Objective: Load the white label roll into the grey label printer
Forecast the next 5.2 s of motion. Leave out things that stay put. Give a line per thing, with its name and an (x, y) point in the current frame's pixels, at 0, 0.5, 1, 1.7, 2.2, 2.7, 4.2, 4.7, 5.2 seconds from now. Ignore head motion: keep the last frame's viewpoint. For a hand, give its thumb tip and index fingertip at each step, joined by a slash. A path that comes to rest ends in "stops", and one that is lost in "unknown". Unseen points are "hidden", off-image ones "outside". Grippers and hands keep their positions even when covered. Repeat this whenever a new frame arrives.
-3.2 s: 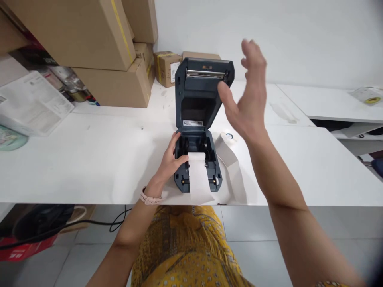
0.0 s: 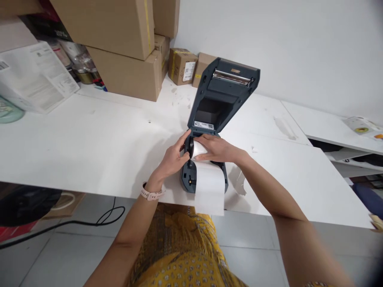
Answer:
grey label printer with hinged lid: (206, 136) (206, 136) (206, 136) (206, 136) (204, 133) (205, 156) (209, 159) stops
right hand: (195, 159)/(192, 143) (190, 213)/(191, 176) (186, 212)/(190, 174) (194, 227)/(191, 184) (274, 43)/(245, 55) (231, 186)/(223, 172) unknown

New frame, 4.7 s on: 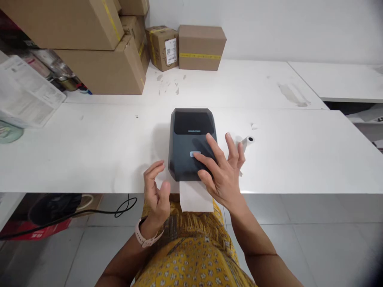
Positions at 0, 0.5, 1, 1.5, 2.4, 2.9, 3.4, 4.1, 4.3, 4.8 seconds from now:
grey label printer with hinged lid: (193, 145) (193, 145) (194, 143) (192, 122) (192, 118) stops
small narrow white paper roll: (247, 142) (247, 142) (247, 142) (247, 142) (247, 142) (247, 142) (247, 142) (308, 113) (193, 146) (189, 144)
large wide white label roll: (191, 136) (191, 136) (191, 136) (191, 136) (190, 136) (235, 116) (221, 130) stops
left hand: (164, 181)/(165, 169) (181, 177)/(166, 152) (169, 170)/(165, 146) (176, 136)/(170, 111) (173, 145)/(177, 128) (173, 144)/(176, 126) (173, 143)/(177, 126) (173, 144)/(175, 126) (174, 144)/(176, 126) (176, 142)/(174, 124)
right hand: (195, 170)/(193, 156) (216, 170)/(211, 149) (231, 171)/(224, 142) (224, 41)/outside (186, 148)/(178, 124) (231, 129)/(227, 106) (253, 129)/(249, 115) (219, 150)/(214, 138) (192, 151)/(185, 140) (186, 148)/(179, 141)

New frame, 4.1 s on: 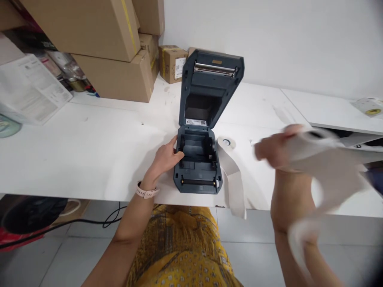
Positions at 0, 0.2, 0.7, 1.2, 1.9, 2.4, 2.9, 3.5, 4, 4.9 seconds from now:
small narrow white paper roll: (308, 140) (200, 158) (194, 156) (194, 157) (195, 157) (199, 157) (200, 157) stops
left hand: (179, 154)/(182, 136) (180, 154)/(182, 137) (181, 152)/(180, 135) (183, 153)/(181, 132) (184, 149)/(188, 134) (189, 155)/(196, 151) (201, 156)/(203, 152) (200, 165)/(203, 154) (196, 167)/(203, 167) (198, 169)/(207, 170)
right hand: (226, 164)/(220, 153) (201, 163)/(193, 152) (192, 159)/(185, 152) (193, 167)/(191, 164) (189, 172)/(190, 164) (198, 170)/(192, 162) (200, 142)/(198, 147) (204, 143)/(196, 140) (204, 143)/(197, 142) (203, 144)/(197, 143)

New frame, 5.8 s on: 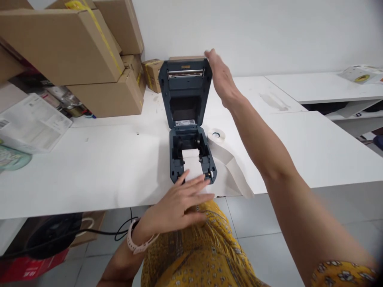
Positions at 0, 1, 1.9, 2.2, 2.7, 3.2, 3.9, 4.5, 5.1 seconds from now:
grey label printer with hinged lid: (188, 129) (191, 151) (192, 151) (192, 152) (192, 152) (192, 152) (189, 148) (187, 132) (187, 132)
small narrow white paper roll: (190, 154) (190, 154) (190, 154) (190, 154) (190, 154) (190, 154) (190, 154) (190, 154) (209, 154)
left hand: (207, 217)/(216, 196) (184, 166)/(153, 146) (184, 171)/(167, 152) (185, 189)/(193, 208) (205, 188)/(208, 205) (161, 178)/(164, 166) (153, 145)/(153, 132) (181, 152)/(172, 133) (176, 153)/(165, 130)
right hand: (210, 48)/(199, 53) (206, 168)/(213, 149) (207, 169)/(212, 152) (207, 170)/(212, 153) (207, 169)/(216, 150) (190, 171)/(189, 157) (212, 153)/(211, 114) (184, 124)/(180, 125) (212, 157)/(190, 146)

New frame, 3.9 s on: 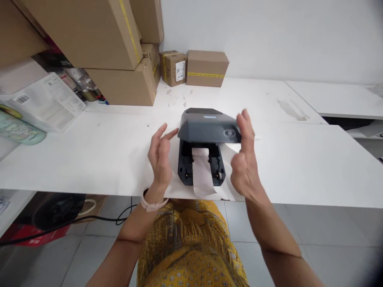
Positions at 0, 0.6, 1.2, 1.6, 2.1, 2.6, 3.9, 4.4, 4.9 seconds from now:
grey label printer with hinged lid: (203, 146) (202, 130) (202, 130) (202, 132) (202, 128) stops
small narrow white paper roll: (200, 151) (200, 151) (224, 155) (219, 124) (212, 116) (276, 140) hidden (256, 147) (256, 147)
large wide white label roll: (229, 138) (229, 138) (229, 138) (229, 138) (229, 138) (229, 138) (222, 127) (198, 145) (199, 144)
left hand: (167, 138)/(168, 125) (191, 149)/(183, 128) (185, 149)/(177, 124) (187, 149)/(178, 124) (186, 149)/(178, 125) (187, 148)/(179, 126) (185, 150)/(181, 125) (184, 150)/(180, 125) (184, 150)/(183, 126)
right hand: (233, 155)/(236, 114) (201, 121)/(195, 122) (226, 159)/(204, 145) (222, 131)/(204, 111) (214, 121)/(201, 107) (283, 142)/(279, 124) (215, 147)/(209, 124) (192, 155)/(190, 139) (201, 186)/(193, 164)

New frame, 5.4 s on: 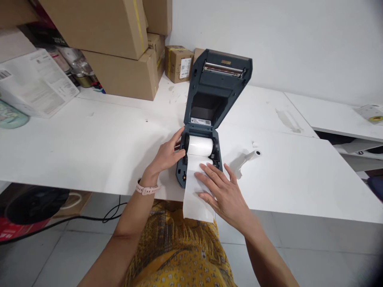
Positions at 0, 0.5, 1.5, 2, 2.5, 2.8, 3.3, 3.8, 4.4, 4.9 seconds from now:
grey label printer with hinged lid: (204, 130) (204, 130) (204, 130) (205, 145) (199, 152) (202, 153) stops
left hand: (184, 150)/(184, 127) (184, 150)/(186, 129) (207, 209)/(212, 188) (182, 214)/(196, 210) (185, 161)/(177, 146) (188, 163)/(177, 146) (188, 201)/(189, 210) (200, 204)/(200, 208) (175, 179)/(176, 167) (182, 182)/(176, 158)
right hand: (199, 194)/(193, 174) (189, 186)/(188, 161) (280, 97)/(266, 87) (275, 116)/(230, 116) (216, 171)/(225, 150) (216, 173)/(226, 153) (218, 172)/(222, 154) (217, 172)/(220, 158) (200, 176)/(202, 172) (227, 186)/(229, 162)

